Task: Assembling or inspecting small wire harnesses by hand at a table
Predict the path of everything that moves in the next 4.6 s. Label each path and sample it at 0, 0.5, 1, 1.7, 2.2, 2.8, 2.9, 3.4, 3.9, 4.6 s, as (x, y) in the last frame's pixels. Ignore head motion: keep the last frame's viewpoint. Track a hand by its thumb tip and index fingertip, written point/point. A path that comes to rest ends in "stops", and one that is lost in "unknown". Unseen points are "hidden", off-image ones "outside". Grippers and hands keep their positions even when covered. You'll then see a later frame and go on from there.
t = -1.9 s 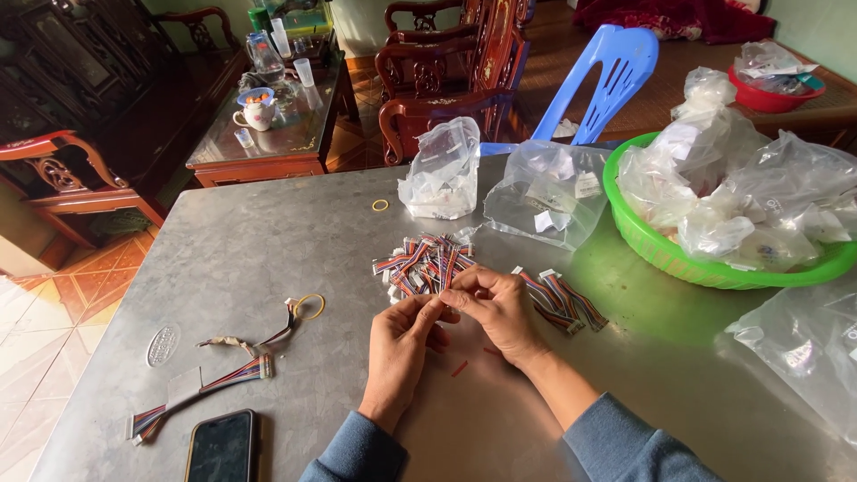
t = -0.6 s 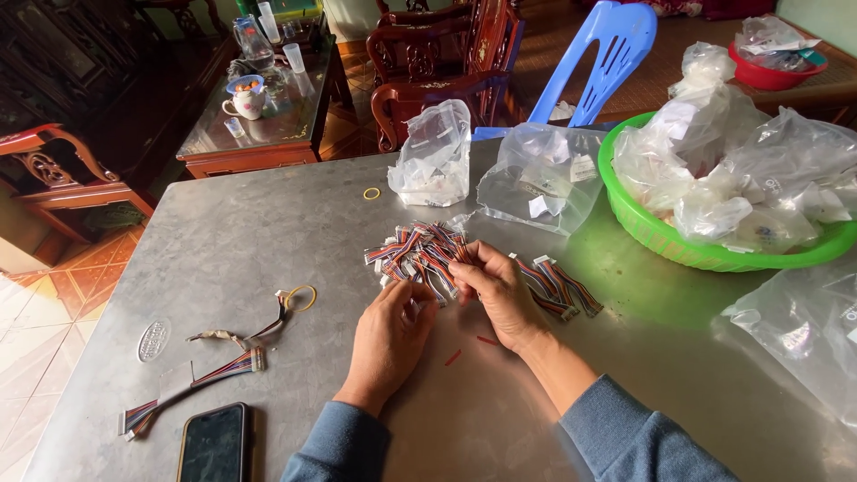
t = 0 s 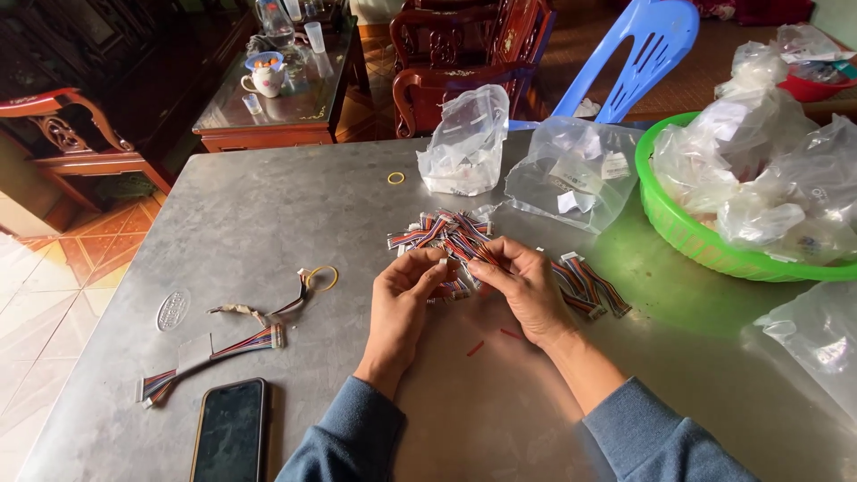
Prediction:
small white connector housing: (443, 262) (442, 262) (446, 260) (450, 263) (449, 266) (456, 265) stops
left hand: (444, 265)/(446, 254) (440, 268)/(446, 250) (444, 268)/(449, 246) (449, 268)/(452, 247) (448, 272)/(454, 257) (453, 264)/(456, 263) (454, 270)/(459, 262) (454, 278)/(459, 254) (453, 276)/(458, 253) (457, 267)/(461, 262)

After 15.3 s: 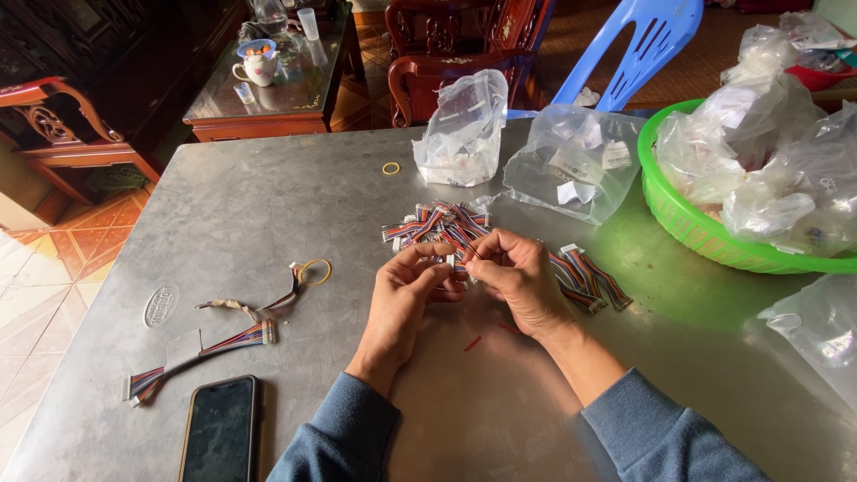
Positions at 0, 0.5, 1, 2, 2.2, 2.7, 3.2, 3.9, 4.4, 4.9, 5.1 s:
multicolored wire harness: (470, 253) (466, 254) (464, 255) (460, 260) (461, 259) (467, 255) (464, 257) (461, 261) stops

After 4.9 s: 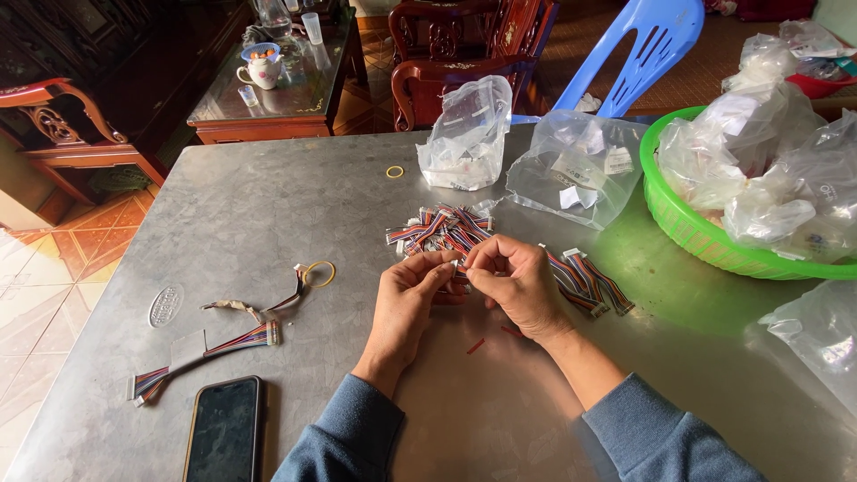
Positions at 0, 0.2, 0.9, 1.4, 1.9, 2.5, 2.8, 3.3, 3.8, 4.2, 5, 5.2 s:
multicolored wire harness: (462, 272) (463, 271) (514, 262) hidden hidden hidden hidden hidden hidden hidden hidden hidden
multicolored wire harness: hidden hidden hidden (472, 238) (471, 238) (467, 238) (464, 243) (473, 249) (481, 268) (469, 252) (462, 260) (467, 254)
small white connector housing: (457, 264) (455, 264) (493, 253) hidden hidden hidden hidden hidden hidden hidden hidden hidden
left hand: (451, 266)/(459, 256) (451, 267)/(459, 256) (442, 265)/(444, 243) (431, 287)/(431, 258) (429, 282)/(427, 250) (462, 268)/(462, 267) (457, 281)/(462, 281) (465, 284)/(474, 291) (478, 294)/(473, 315) (468, 277)/(473, 289) (458, 273)/(466, 282) (457, 272)/(465, 285)
right hand: (469, 274)/(475, 277) (469, 270)/(475, 272) (499, 262)/(505, 267) (502, 264)/(510, 260) (486, 252)/(490, 248) (464, 252)/(465, 255) (449, 268)/(451, 268) (463, 259)/(466, 258) (479, 246)/(486, 246) (510, 219)/(484, 234) (458, 267)/(466, 272) (459, 264)/(470, 271)

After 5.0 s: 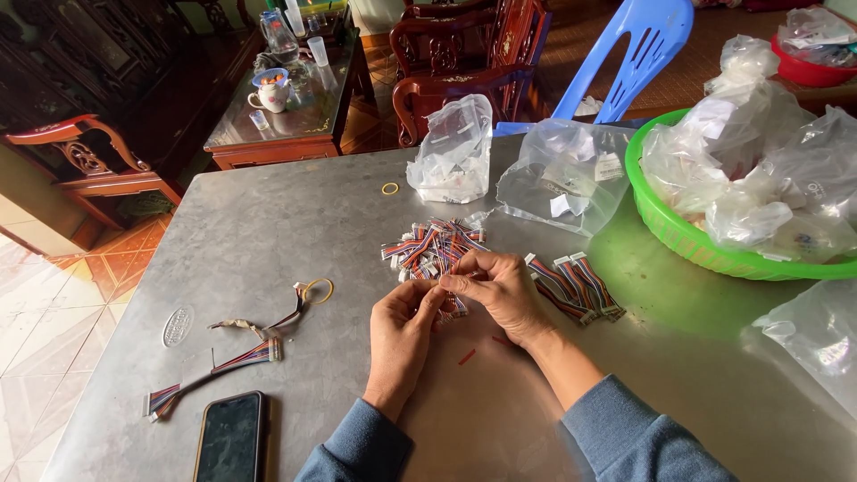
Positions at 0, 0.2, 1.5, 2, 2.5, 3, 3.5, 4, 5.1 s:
multicolored wire harness: (446, 274) (451, 268) (481, 257) (481, 257) (476, 258) (474, 263) (461, 268) (459, 270) (453, 272)
small white connector housing: hidden hidden hidden hidden (416, 288) (431, 270) (427, 270) (432, 272) (431, 277)
left hand: (442, 287)/(450, 295) (440, 286)/(449, 298) (415, 307)/(414, 299) (413, 305)/(409, 297) (414, 295)/(408, 296) (434, 277)/(427, 268) (426, 272)/(430, 262) (429, 279)/(433, 257) (434, 284)/(435, 266)
right hand: (442, 281)/(451, 286) (443, 278)/(454, 285) (461, 261)/(461, 260) (458, 264)/(462, 264) (455, 267)/(462, 268) (450, 275)/(456, 273) (450, 282)/(453, 278) (452, 284)/(456, 282) (441, 284)/(446, 283)

